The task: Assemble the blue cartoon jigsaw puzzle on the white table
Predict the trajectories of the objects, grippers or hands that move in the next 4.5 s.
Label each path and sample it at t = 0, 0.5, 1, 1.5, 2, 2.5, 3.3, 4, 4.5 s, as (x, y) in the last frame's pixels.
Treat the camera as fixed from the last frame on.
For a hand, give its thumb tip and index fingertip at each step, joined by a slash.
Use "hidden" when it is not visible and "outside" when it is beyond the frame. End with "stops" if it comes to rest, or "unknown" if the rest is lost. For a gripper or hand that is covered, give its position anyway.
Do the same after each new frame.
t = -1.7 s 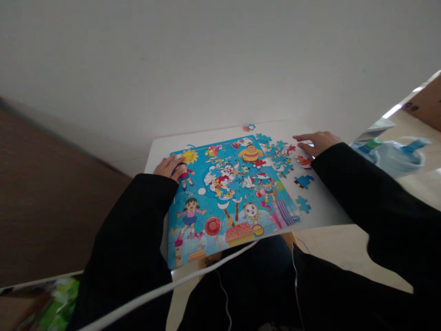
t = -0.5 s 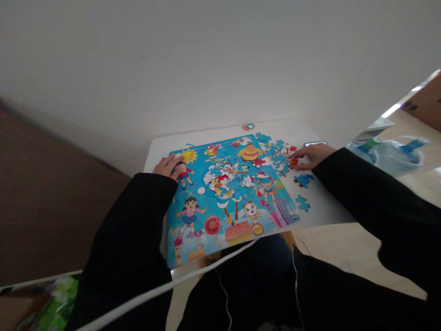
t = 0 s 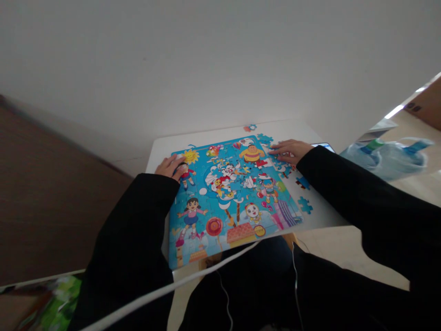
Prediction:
red and pale blue puzzle piece: hidden (286, 150) (284, 147) (282, 150) (258, 191) (218, 226) (225, 224) (224, 235) (222, 230)
right hand: (277, 157)/(268, 154) (280, 152)/(274, 150) (279, 151)/(274, 144) (277, 157)/(272, 149) (258, 196)/(253, 194) (220, 232)/(214, 230) (233, 225)/(218, 226) (222, 251)/(216, 248) (230, 240)/(225, 236)

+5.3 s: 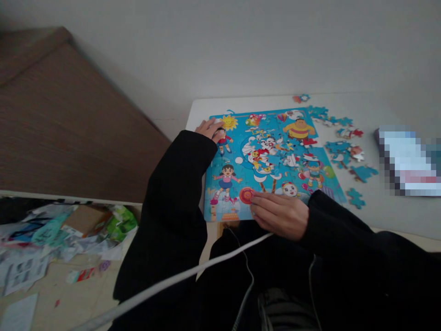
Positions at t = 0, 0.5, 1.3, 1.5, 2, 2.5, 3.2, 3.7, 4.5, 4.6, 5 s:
yellow and multicolored puzzle piece: hidden hidden hidden hidden hidden (280, 151) (296, 131) (253, 123) stops
right hand: (256, 214)/(251, 210) (257, 220)/(245, 207) (339, 153)/(328, 145) (326, 151)/(316, 142) (269, 170)/(258, 159) (281, 156)/(275, 153) (292, 134)/(283, 130) (253, 131)/(249, 117) unknown

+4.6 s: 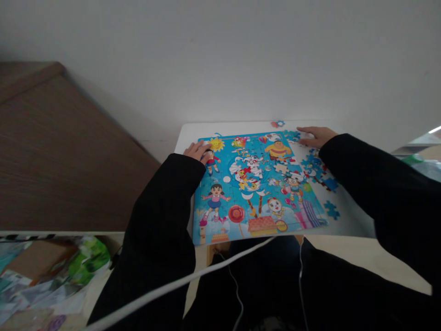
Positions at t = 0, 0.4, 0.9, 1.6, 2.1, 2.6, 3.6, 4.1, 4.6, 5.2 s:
light blue and pink puzzle piece: hidden hidden hidden hidden (290, 172) (274, 179) (222, 208) (222, 209) (217, 215) (216, 217)
right hand: (297, 140)/(293, 129) (295, 140)/(293, 131) (262, 181)/(248, 161) (286, 181)/(273, 160) (293, 175)/(285, 165) (277, 180)/(274, 175) (219, 210)/(218, 210) (220, 209)/(219, 210) (220, 228)/(214, 222) (224, 230)/(216, 225)

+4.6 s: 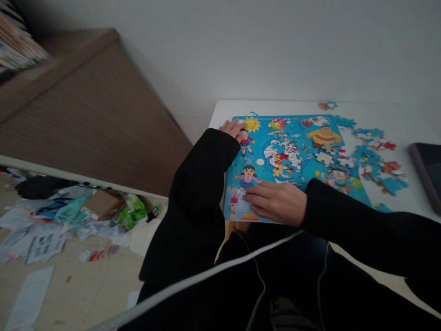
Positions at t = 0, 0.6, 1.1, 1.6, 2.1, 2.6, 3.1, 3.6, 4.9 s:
left hand: (243, 134)/(245, 123) (241, 133)/(243, 124) (240, 132)/(240, 122) (231, 119)/(226, 124) (217, 125)/(214, 125) (218, 130)/(216, 126) stops
right hand: (251, 206)/(244, 200) (254, 209)/(245, 204) (324, 199)/(304, 191) (346, 194)/(343, 192) (391, 180)/(419, 209) (394, 183)/(422, 207) (385, 184)/(414, 204) (375, 181)/(400, 200) (306, 156)/(307, 152)

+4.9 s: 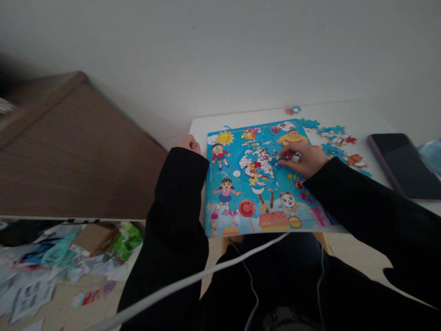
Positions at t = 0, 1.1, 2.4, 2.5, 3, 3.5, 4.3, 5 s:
left hand: (196, 148)/(191, 149) (204, 146)/(199, 151) (214, 146)/(212, 147) (215, 147)/(213, 146) (217, 148)/(216, 147) (219, 149)/(217, 144) stops
right hand: (278, 162)/(279, 157) (267, 164)/(260, 163) (263, 189)/(255, 191) (264, 187)/(257, 189) (280, 154)/(277, 153) (285, 151)/(284, 146) (273, 170)/(267, 165) (272, 198)/(265, 186)

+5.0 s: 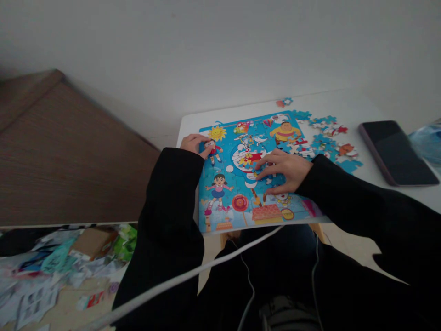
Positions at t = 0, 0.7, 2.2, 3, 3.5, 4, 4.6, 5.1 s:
blue puzzle piece with pale back: (202, 146) (189, 143) stops
blue puzzle piece with red patch: (256, 157) (251, 155) (212, 165) (213, 152) (217, 159) (213, 156) stops
left hand: (212, 146)/(209, 140) (195, 139)/(199, 138) stops
right hand: (265, 193)/(258, 181) (246, 167)/(242, 160) (208, 171)/(210, 165) (215, 153)/(211, 151) (213, 168)/(206, 157) (222, 154)/(215, 142) (226, 160)/(225, 150) (231, 154)/(224, 151)

